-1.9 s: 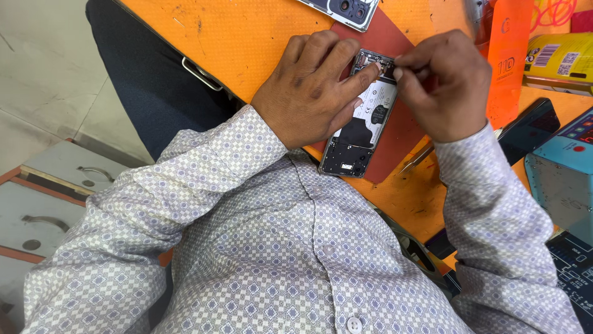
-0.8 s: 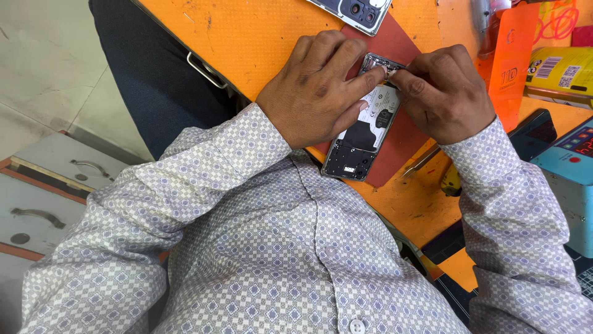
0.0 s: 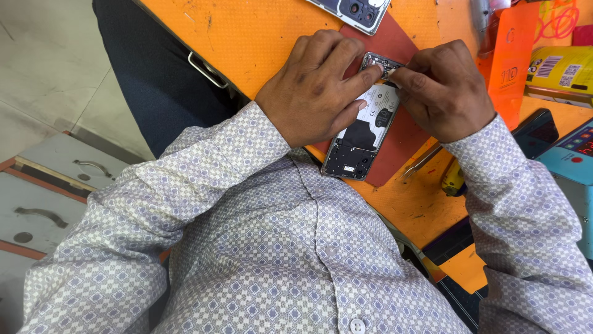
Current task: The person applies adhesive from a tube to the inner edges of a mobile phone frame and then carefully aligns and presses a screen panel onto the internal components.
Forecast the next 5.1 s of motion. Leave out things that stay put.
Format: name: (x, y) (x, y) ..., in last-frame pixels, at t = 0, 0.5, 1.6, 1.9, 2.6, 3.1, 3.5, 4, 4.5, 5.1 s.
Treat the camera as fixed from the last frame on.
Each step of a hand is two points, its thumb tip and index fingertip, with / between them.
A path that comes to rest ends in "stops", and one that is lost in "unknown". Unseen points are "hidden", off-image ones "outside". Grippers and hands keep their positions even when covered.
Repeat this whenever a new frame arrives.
left hand: (357, 102)/(373, 67) (357, 101)/(376, 68) (356, 100)/(369, 67) (355, 98)/(370, 67) (351, 95)/(371, 67) (347, 95)/(368, 69) (348, 95)/(369, 69) (353, 97)/(375, 60) (363, 80)/(389, 45) (383, 103)/(409, 66)
right hand: (403, 88)/(391, 73) (405, 82)/(403, 78) (407, 82)/(398, 71) (404, 84)/(396, 72) (406, 80)/(399, 72) (408, 80)/(398, 74) (407, 81)/(396, 72) (416, 79)/(402, 61) (415, 48)/(403, 34) (431, 74)/(423, 58)

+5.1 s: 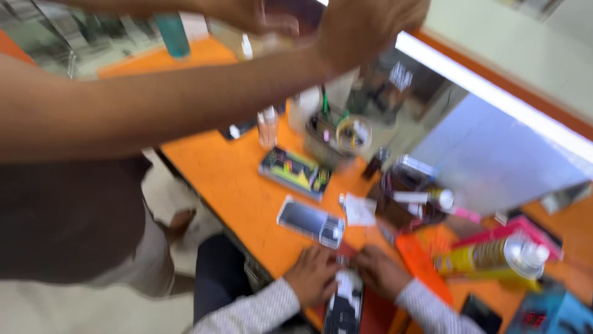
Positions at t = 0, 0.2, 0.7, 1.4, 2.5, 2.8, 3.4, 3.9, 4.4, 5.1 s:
long metal tweezers: outside outside outside outside outside outside (402, 332) (420, 313) (377, 281) (370, 280)
left hand: (337, 285)/(342, 266) (337, 302)/(343, 280) (328, 296)/(334, 277) (329, 300)/(335, 281) stops
right hand: (361, 273)/(353, 265) (366, 288)/(358, 282) (355, 284)/(348, 277) (359, 290)/(347, 282) (355, 289)/(351, 286) (354, 290)/(353, 287) outside (397, 330)/(404, 323) (361, 278)/(366, 276) (354, 276)/(359, 273)

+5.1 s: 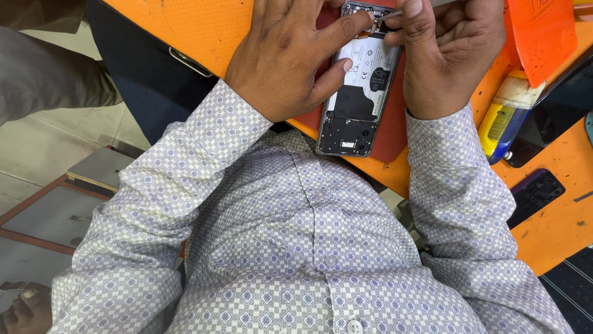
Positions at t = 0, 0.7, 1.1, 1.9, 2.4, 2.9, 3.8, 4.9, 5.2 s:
long metal tweezers: (443, 3) (440, 4) (440, 7) (442, 7) (447, 7) (449, 8) (484, 30) (477, 42) (479, 43)
right hand: outside (411, 1)/outside (410, 3)/outside (408, 8)/outside (409, 9)/outside (405, 12)/(425, 2) (402, 25)/(415, 21) (400, 33)/(413, 28) (398, 36)/(411, 32)

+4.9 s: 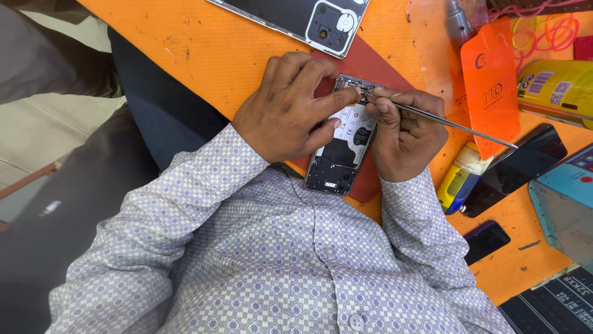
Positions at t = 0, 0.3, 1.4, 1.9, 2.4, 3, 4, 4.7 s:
left hand: (333, 121)/(350, 93) (329, 120)/(348, 92) (332, 120)/(348, 91) (332, 119)/(347, 92) (328, 120)/(340, 94) stops

